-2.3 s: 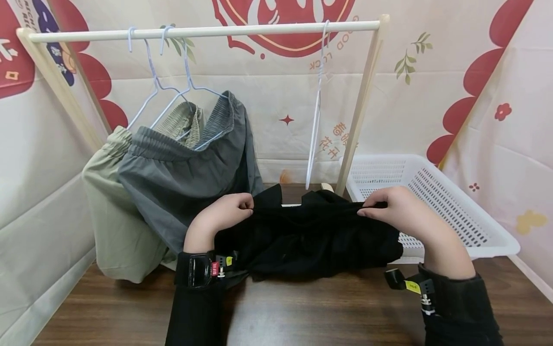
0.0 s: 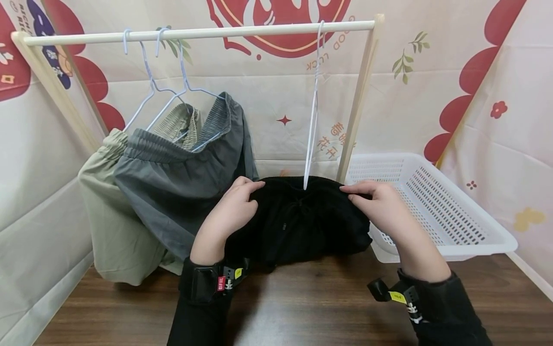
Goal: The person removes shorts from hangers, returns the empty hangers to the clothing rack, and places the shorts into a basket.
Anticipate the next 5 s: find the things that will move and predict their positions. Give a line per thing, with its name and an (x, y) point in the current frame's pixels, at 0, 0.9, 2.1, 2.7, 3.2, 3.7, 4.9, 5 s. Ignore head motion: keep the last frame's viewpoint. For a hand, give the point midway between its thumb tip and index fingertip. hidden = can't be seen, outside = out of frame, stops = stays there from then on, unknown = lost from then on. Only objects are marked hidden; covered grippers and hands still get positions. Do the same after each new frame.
black shorts: (299, 220) (299, 219) (303, 232) (300, 225) (291, 218) (277, 209) (269, 212) (269, 213)
left hand: (268, 191) (291, 193) (318, 204) (305, 202) (288, 185) (267, 174) (252, 182) (250, 184)
right hand: (354, 192) (334, 197) (319, 206) (318, 207) (323, 202) (322, 203) (310, 215) (308, 216)

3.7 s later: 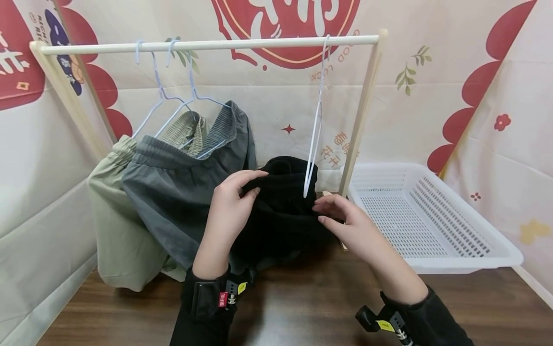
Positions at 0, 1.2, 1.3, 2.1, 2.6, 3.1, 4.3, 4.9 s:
black shorts: (281, 216) (273, 219) (273, 220) (268, 219) (265, 211) (265, 214) (268, 212) (269, 219)
left hand: (272, 181) (257, 189) (256, 191) (226, 179) (220, 173) (218, 175) (194, 169) (206, 175)
right hand: (326, 211) (313, 223) (311, 224) (302, 236) (301, 228) (293, 249) (315, 233) (300, 240)

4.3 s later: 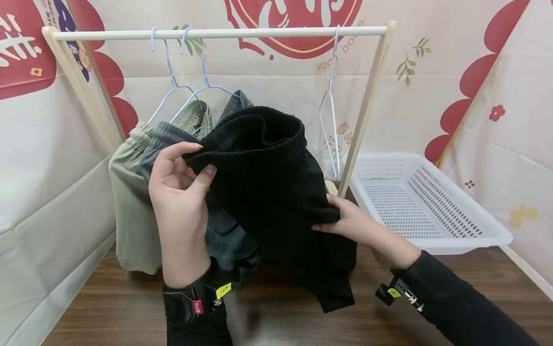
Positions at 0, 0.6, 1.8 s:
black shorts: (281, 197) (282, 204) (291, 206)
left hand: (217, 155) (230, 159) (220, 160)
right hand: (322, 218) (308, 225) (341, 195)

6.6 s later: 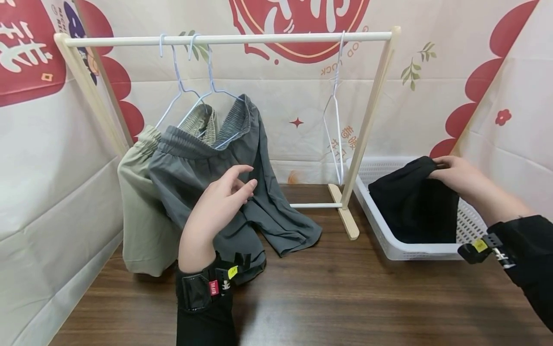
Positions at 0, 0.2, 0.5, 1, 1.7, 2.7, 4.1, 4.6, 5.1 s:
black shorts: (416, 204) (417, 204) (416, 208) (435, 208) stops
dark gray shorts: (207, 173) (207, 173) (207, 173) (207, 173) (207, 173) (207, 173) (236, 188) stops
light blue hanger: (213, 91) (213, 91) (213, 91) (213, 91) (213, 91) (213, 91) (218, 92) (220, 90) (227, 90)
left hand: (264, 174) (265, 175) (265, 175) (265, 174) (254, 161) (222, 153) (181, 148) (188, 158) (190, 156)
right hand: (437, 167) (430, 172) (423, 179) (414, 188) (402, 183) (367, 174) (365, 180) (361, 183) (359, 184)

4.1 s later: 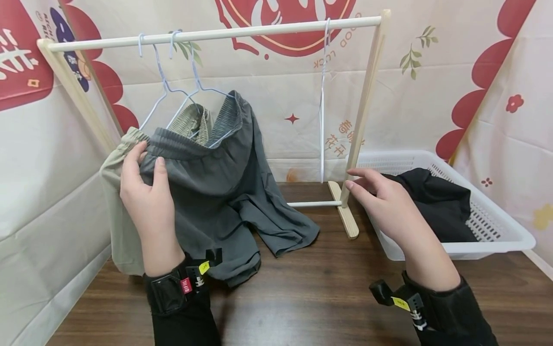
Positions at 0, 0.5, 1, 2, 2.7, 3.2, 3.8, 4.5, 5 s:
dark gray shorts: (219, 188) (219, 188) (221, 186) (235, 177) (244, 173) (246, 178) (248, 190) (247, 200) (246, 212)
light blue hanger: (200, 89) (203, 88) (209, 88) (230, 79) (240, 68) (237, 79) (246, 99) (245, 112) (253, 126)
left hand: (161, 148) (170, 159) (171, 157) (185, 136) (187, 120) (187, 128) (187, 147) (183, 167) (185, 181)
right hand: (356, 176) (351, 180) (350, 181) (349, 184) (347, 184) (351, 183) (350, 183) (344, 194) (346, 191)

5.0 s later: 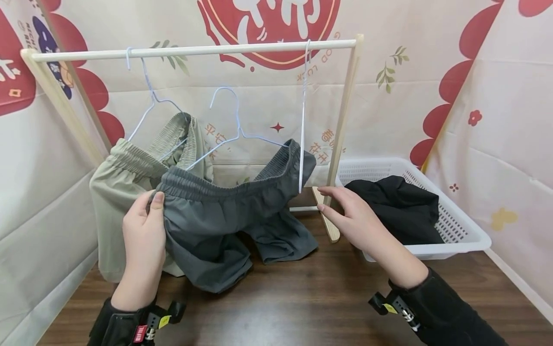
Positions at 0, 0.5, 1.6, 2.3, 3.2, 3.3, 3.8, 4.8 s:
dark gray shorts: (233, 219) (237, 230) (248, 249) (263, 249) (262, 255) (262, 256) (260, 260) (257, 259)
light blue hanger: (239, 136) (247, 152) (264, 178) (275, 184) (272, 187) (269, 189) (255, 201) (257, 205)
left hand: (173, 189) (179, 203) (188, 225) (199, 219) (206, 208) (209, 209) (217, 222) (200, 230)
right hand: (326, 198) (326, 192) (323, 190) (331, 207) (332, 209) (331, 211) (323, 218) (327, 222)

